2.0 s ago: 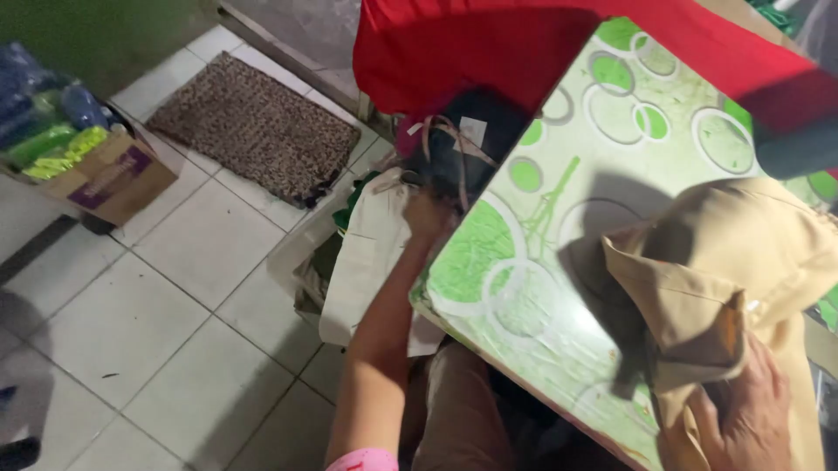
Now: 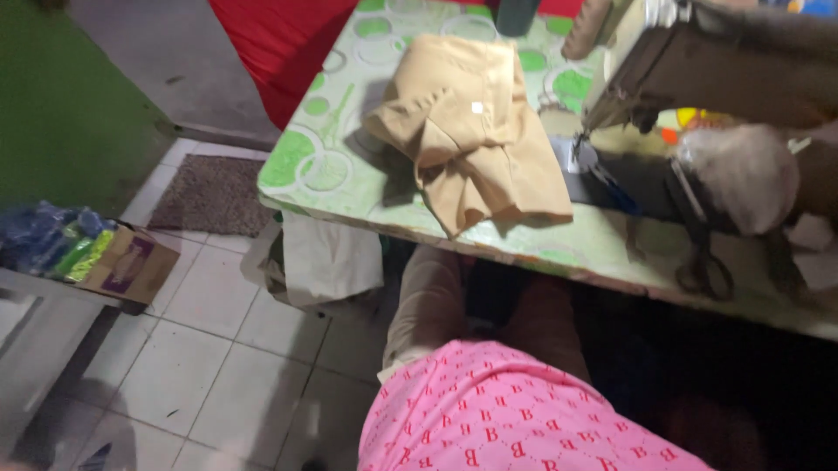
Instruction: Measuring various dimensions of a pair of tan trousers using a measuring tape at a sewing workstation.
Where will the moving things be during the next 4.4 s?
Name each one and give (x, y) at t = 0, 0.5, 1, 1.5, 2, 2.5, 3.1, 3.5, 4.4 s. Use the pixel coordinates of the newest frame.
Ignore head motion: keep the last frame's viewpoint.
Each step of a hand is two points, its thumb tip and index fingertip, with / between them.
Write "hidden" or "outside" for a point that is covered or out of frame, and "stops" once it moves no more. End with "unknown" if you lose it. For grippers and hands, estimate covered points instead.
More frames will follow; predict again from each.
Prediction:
pink measuring tape: hidden hidden hidden (592, 324) (570, 287) (595, 327) stops

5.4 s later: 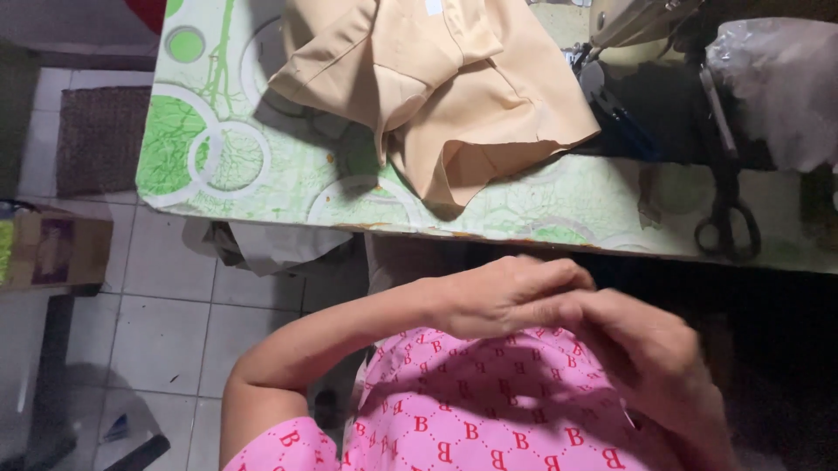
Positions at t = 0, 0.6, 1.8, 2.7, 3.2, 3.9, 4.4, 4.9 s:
tan trousers: (432, 85) (432, 85) (435, 47) (422, 45) (423, 42) (425, 33) (429, 16) (418, 28)
pink measuring tape: (628, 416) (557, 254) (514, 185) (559, 283) (578, 288) (547, 252) (554, 244) (547, 249)
left hand: (571, 309)/(592, 286) (505, 262)/(516, 248) (462, 127)/(476, 115) (467, 150)/(478, 143) (466, 147)/(466, 154) (468, 162)/(480, 147) (460, 164)/(476, 145) (455, 161)/(474, 145)
right hand: (576, 328)/(553, 311) (608, 288)/(594, 276) (532, 198)/(527, 187) (502, 186)/(500, 178) (496, 177)/(496, 170) (495, 128)/(480, 110) (699, 85)/(705, 96) (683, 45)/(685, 37)

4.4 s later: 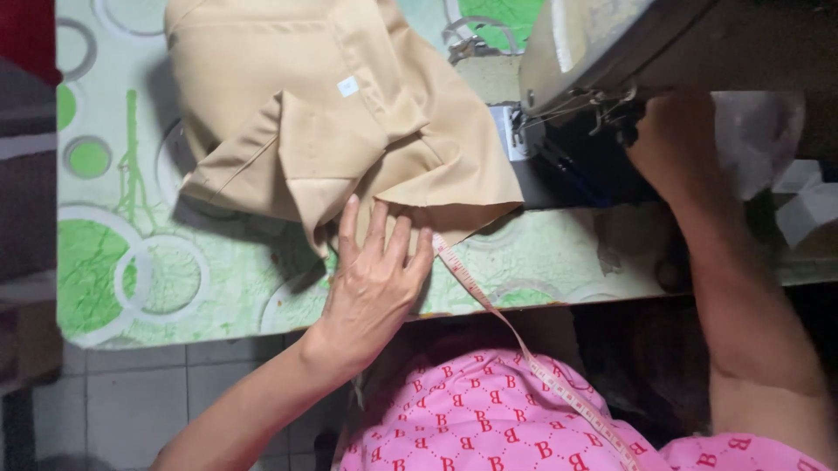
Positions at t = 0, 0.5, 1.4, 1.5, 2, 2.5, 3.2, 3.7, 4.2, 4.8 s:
tan trousers: (347, 124) (337, 138) (327, 142) (325, 140) (327, 140) (328, 143) (346, 152) (356, 136) (323, 128) (56, 323)
pink measuring tape: (517, 340) (513, 345) (506, 343) (504, 339) (503, 336) (510, 350) (569, 404) (576, 409) (534, 382) (486, 438)
orange tailor's chalk: hidden hidden (414, 210) (413, 214) (435, 207) (457, 198) (586, 159) stops
left hand: (410, 253)/(423, 232) (405, 250)/(421, 231) (415, 253)/(413, 241) (413, 254)/(413, 240) (409, 256)/(411, 245) (412, 251)/(419, 234) (420, 228)/(415, 224) (416, 159)/(434, 141) (391, 155)/(410, 166) (273, 209)/(281, 219)
right hand: (637, 117)/(644, 128) (616, 83)/(617, 72) (422, 209)/(410, 206) (421, 206)/(411, 203) (419, 202)/(413, 206) (461, 203)/(451, 196) (458, 288)/(458, 267) (473, 267)/(477, 266) (464, 245)/(455, 245) (368, 337)/(371, 344)

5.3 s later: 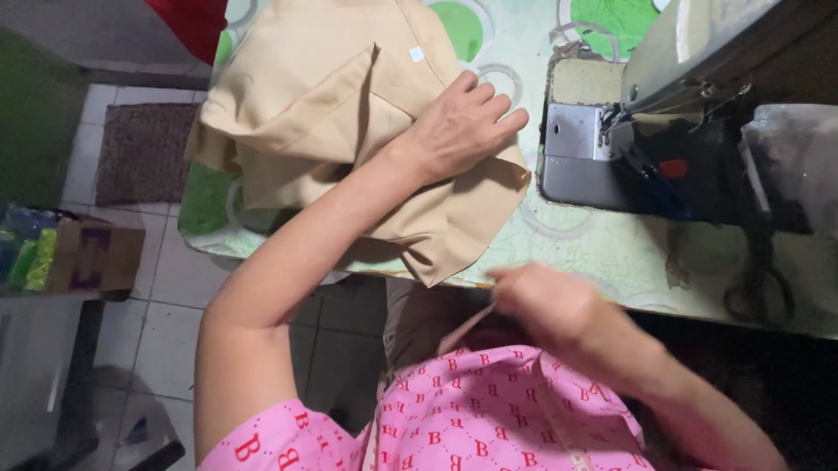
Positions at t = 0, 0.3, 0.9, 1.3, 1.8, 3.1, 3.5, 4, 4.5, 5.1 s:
pink measuring tape: (469, 327) (586, 337) (573, 346) (555, 355) (546, 352) (557, 326) (557, 327) (542, 333) stops
orange tailor's chalk: (673, 167) (673, 167) (673, 167) (673, 167) (673, 167) (665, 168) (637, 184) hidden hidden (567, 189)
left hand: (499, 123)/(507, 123) (482, 174)/(508, 120) (456, 213)/(454, 204) (468, 260)/(472, 253) (459, 251)/(468, 239) (460, 258)/(468, 243) (456, 258)/(468, 241) (461, 269)/(458, 270) (460, 270)/(463, 262) (454, 258)/(466, 240)
right hand: (511, 309)/(496, 308) (539, 203)/(530, 195) (526, 239)/(523, 232) (504, 251)/(500, 246) (501, 252)/(497, 247) (676, 167)/(682, 138) (642, 187)/(647, 185) (451, 206)/(442, 206) (450, 213)/(450, 222) (577, 190)/(569, 182)

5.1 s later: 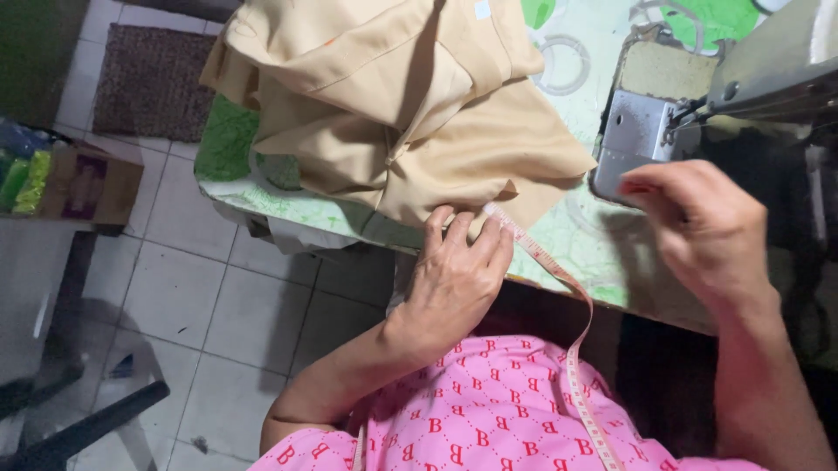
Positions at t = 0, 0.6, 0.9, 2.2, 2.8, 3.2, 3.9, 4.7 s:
tan trousers: (399, 105) (418, 91) (422, 90) (209, 105) (474, 75) (465, 57) (460, 39) (481, 43)
pink measuring tape: (579, 343) (597, 387) (604, 366) (605, 374) stops
orange tailor's chalk: (631, 187) (761, 144) stops
left hand: (492, 246)/(507, 227) (496, 238)/(512, 230) (477, 193)/(496, 174) outside (641, 132)/(651, 133) (617, 130)/(629, 118) (532, 260)/(539, 176) (501, 143)/(521, 142)
right hand: (636, 189)/(629, 178) (537, 275)/(542, 241) (600, 244)/(595, 252) (407, 175)/(380, 129) (580, 271)/(579, 276) (543, 234)/(550, 199) (558, 203)/(547, 194) (523, 247)/(539, 234)

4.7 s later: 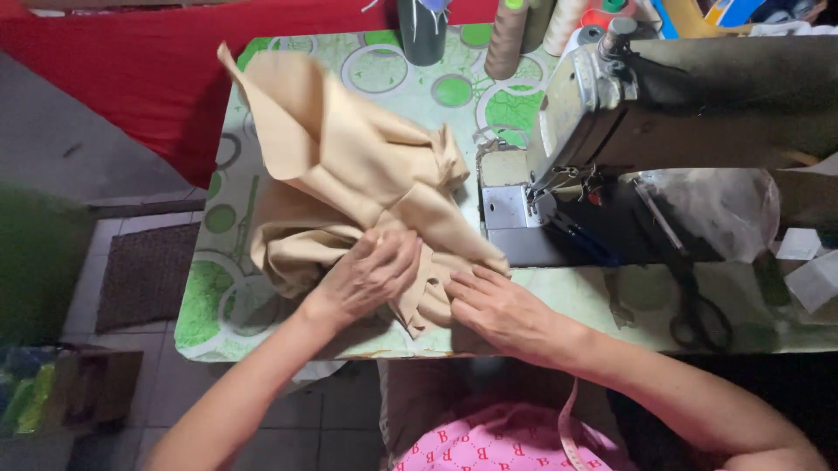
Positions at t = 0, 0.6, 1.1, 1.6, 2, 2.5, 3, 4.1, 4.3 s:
tan trousers: (367, 196) (372, 212) (369, 208) (375, 215) (378, 215) stops
pink measuring tape: (566, 419) (566, 419) (566, 419) (566, 419) (565, 421) (535, 419) (529, 425) (536, 425) (520, 404)
left hand: (403, 254)/(416, 249) (438, 340)/(429, 297) (437, 311)/(441, 295) (460, 330)/(452, 299) (471, 345)/(455, 308) (469, 346)/(457, 310) (466, 343)/(450, 313) stops
right hand: (450, 326)/(461, 311) (465, 319)/(465, 318) (448, 296)/(431, 268) (483, 288)/(475, 278) (556, 314)/(559, 313) (478, 303)/(474, 297) (473, 310)/(472, 305) (480, 329)/(475, 322) (517, 299)/(517, 289)

